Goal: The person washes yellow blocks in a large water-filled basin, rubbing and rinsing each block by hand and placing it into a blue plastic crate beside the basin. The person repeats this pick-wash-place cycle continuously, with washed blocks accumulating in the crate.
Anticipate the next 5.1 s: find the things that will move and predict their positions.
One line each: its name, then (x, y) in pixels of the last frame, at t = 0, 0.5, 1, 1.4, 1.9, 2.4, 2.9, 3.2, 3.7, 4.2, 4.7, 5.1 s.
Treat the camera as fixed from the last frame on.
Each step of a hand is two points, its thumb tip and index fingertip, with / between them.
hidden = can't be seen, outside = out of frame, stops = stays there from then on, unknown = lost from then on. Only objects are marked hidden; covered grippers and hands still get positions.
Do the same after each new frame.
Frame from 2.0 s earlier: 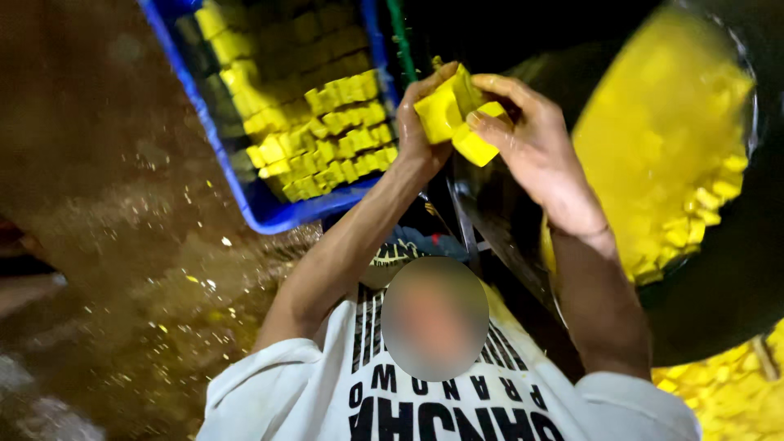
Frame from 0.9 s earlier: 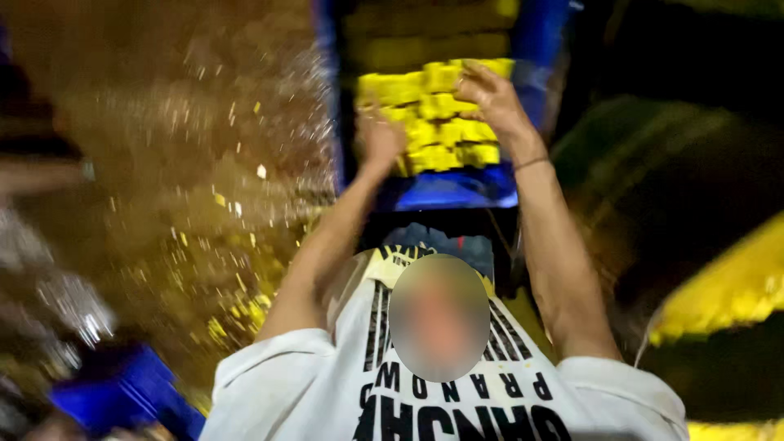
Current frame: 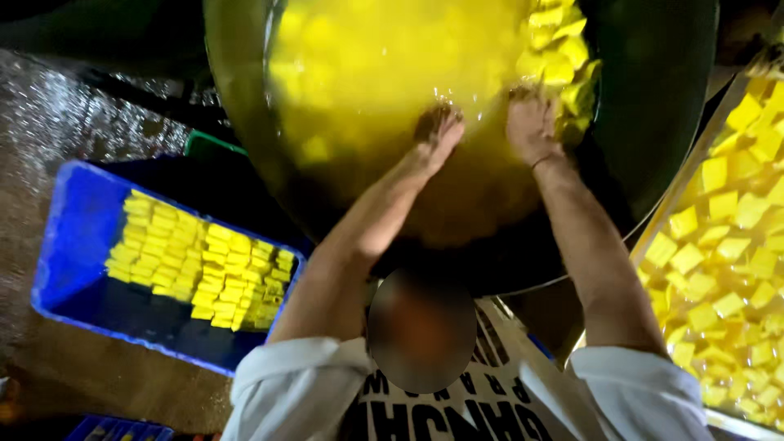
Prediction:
stack of yellow blocks: hidden hidden (456, 83) (453, 47) (422, 46) outside (270, 19) (220, 103) (231, 203) (187, 261) (212, 265) hidden
left hand: (456, 121)/(458, 112) (448, 103)/(461, 83) (466, 64)/(466, 53) (440, 2)/(451, 1) (396, 9)/outside outside (204, 22)/outside (173, 131)/(172, 87) (198, 205)/(205, 173) (192, 275)/(178, 277) (227, 272)/(195, 279) (265, 122)/(225, 103)
right hand: (512, 105)/(516, 81) (499, 31)/(504, 3) outside (470, 31)/(471, 16) outside outside (378, 44)/(377, 37) (327, 118)/(311, 97) (197, 247)/(133, 208) (151, 280)/(167, 272) (186, 253)/(181, 234) (340, 235)/(330, 185)

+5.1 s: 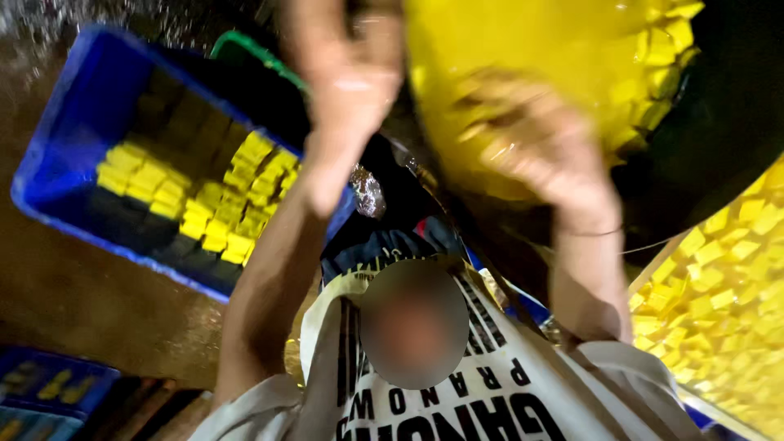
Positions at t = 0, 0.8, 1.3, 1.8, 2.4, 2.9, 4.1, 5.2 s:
stack of yellow blocks: hidden hidden hidden outside outside outside outside (229, 118)
left hand: (390, 15)/outside (482, 80)/(490, 65) outside outside outside outside outside (295, 166)/(273, 155)
right hand: (487, 146)/(484, 92) (553, 107)/(544, 100) outside outside outside outside (481, 20)/outside (210, 143)/(214, 106)

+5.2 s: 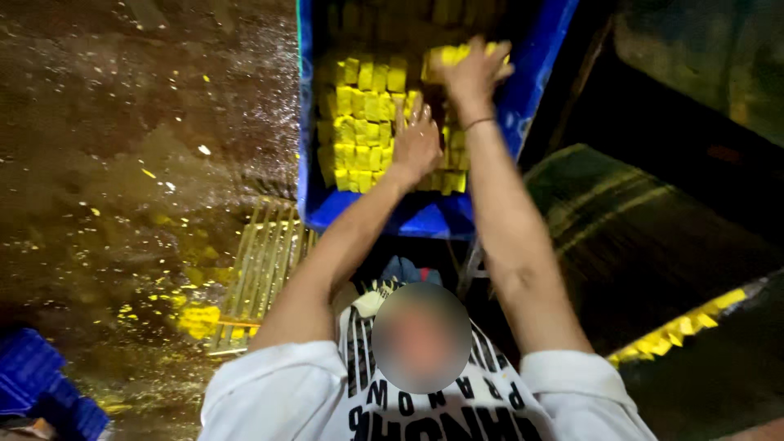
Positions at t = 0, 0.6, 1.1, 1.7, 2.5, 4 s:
stack of yellow blocks: hidden hidden hidden (620, 215) (663, 242) outside
left hand: (435, 143)/(430, 111) (514, 94)/(529, 50) (588, 261)/(610, 265) (623, 213)/(646, 202) (684, 242)/(693, 235) outside
right hand: (430, 52)/(467, 35) (537, 271)/(554, 237) (550, 297)/(564, 290) (611, 296)/(607, 283) (664, 291)/(669, 279) (648, 211)/(658, 210)

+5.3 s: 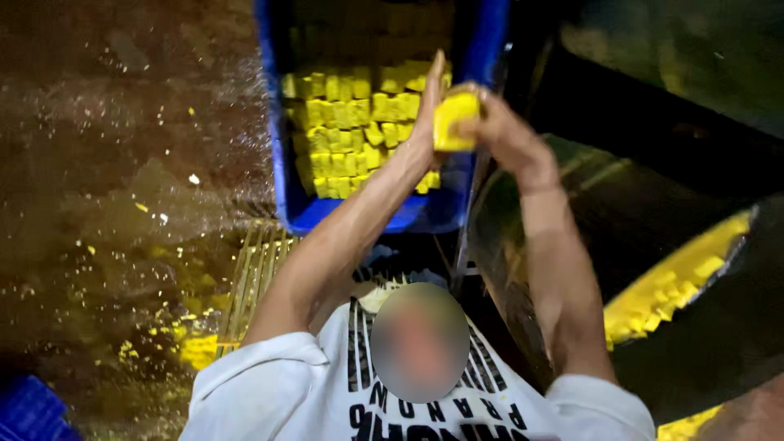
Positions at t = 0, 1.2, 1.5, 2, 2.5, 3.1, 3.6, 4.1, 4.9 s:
stack of yellow blocks: hidden hidden hidden hidden hidden (628, 261) (674, 230) (647, 219) (582, 194)
left hand: (441, 51)/(479, 87) (637, 268)/(647, 257) (525, 244)/(541, 246) (591, 262)/(607, 260) (629, 277)/(641, 270) (654, 227)/(658, 240) (700, 209)/(709, 216) unknown
right hand: (453, 128)/(446, 96) (633, 333)/(651, 322) (543, 290)/(543, 289) (656, 288)/(652, 280) (684, 222)/(690, 218) (661, 261)/(665, 258) (578, 291)/(579, 286) (588, 233)/(594, 226) (608, 237)/(627, 211)

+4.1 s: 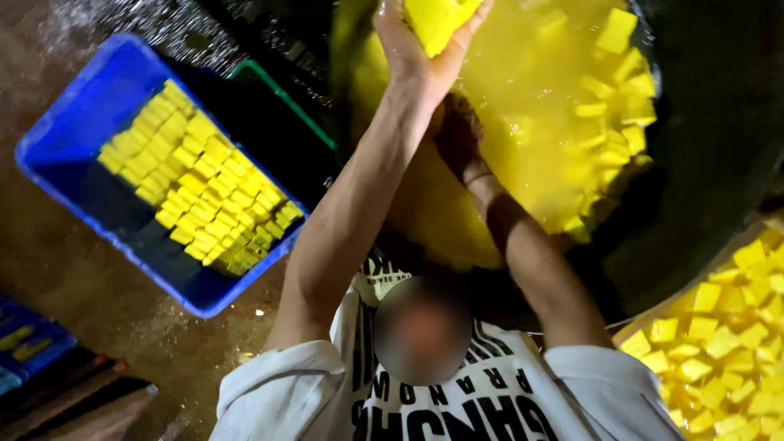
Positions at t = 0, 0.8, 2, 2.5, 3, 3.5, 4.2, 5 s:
stack of yellow blocks: (421, 64) (279, 118) (194, 189) hidden hidden hidden hidden hidden
stack of yellow blocks: hidden hidden hidden hidden hidden hidden (501, 88) (480, 8)
right hand: (436, 119)/(444, 106) (248, 141)/(246, 109) (163, 156)/(169, 139) (444, 196)/(460, 167) (496, 200)/(509, 198) (530, 45)/(548, 34) (513, 93)/(521, 85) (560, 86)/(565, 55)

